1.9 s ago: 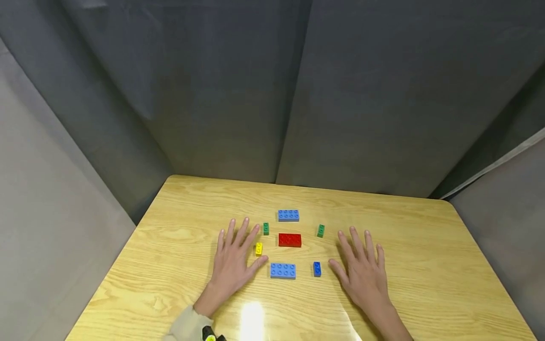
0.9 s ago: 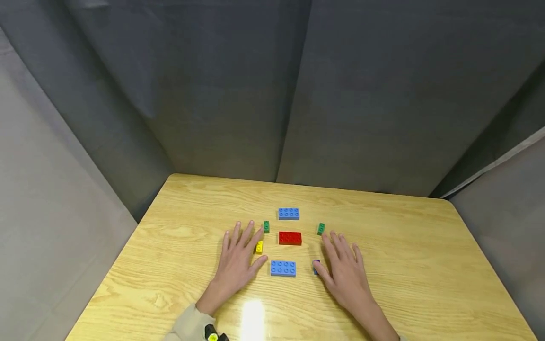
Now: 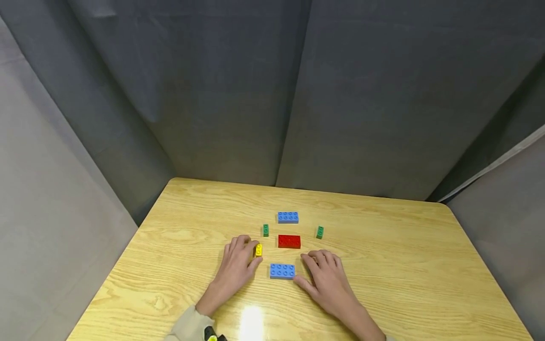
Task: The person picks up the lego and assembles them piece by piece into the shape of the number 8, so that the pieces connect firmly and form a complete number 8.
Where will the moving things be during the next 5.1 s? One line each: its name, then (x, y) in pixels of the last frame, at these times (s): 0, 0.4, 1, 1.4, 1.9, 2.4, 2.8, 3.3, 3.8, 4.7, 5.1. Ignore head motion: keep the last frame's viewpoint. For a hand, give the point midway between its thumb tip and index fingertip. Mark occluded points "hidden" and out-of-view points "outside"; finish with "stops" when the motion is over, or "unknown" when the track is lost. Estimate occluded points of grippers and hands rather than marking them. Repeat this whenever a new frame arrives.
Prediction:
small yellow lego brick: (259, 250) (259, 250) (261, 252) (261, 253) (260, 252) (264, 254) (269, 258) (274, 262) stops
left hand: (269, 248) (270, 247) (272, 251) (272, 251) (272, 252) (275, 253) (281, 258) (285, 262) stops
right hand: (305, 263) (293, 266) stops

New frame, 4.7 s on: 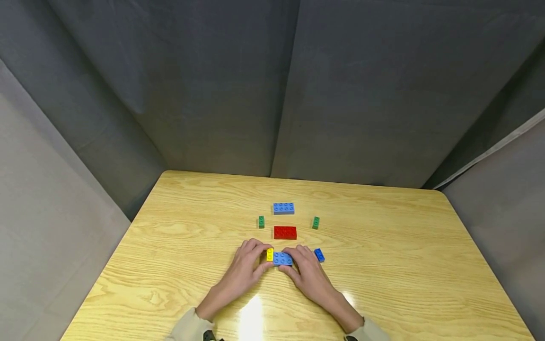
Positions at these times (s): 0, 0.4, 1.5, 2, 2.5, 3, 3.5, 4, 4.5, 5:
right hand: (288, 256) (287, 256) (287, 256) (288, 256) (288, 256) (289, 257) (293, 255) (302, 249) (315, 253) (325, 253)

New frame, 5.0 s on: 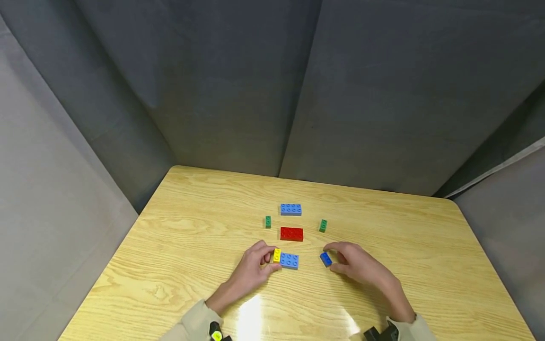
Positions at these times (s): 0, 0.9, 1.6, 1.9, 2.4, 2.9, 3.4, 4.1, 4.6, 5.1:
small dark blue lego brick: (326, 259) (319, 262) (319, 261) (315, 260) (309, 260) (308, 258) (307, 256) (304, 256) stops
right hand: (332, 256) (329, 266) (323, 260) (319, 260) (312, 258) (311, 257) (310, 255) (307, 254) stops

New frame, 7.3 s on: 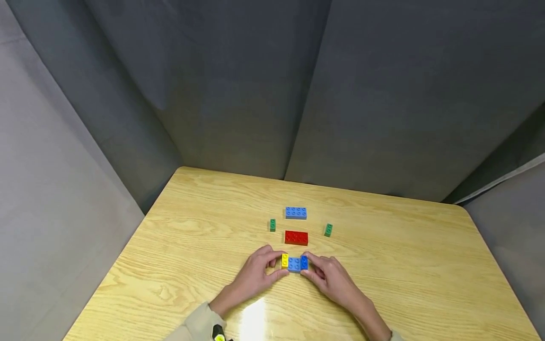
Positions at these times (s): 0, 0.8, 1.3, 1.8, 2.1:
left hand: (295, 261) (296, 259) (290, 248) (291, 239) (293, 235)

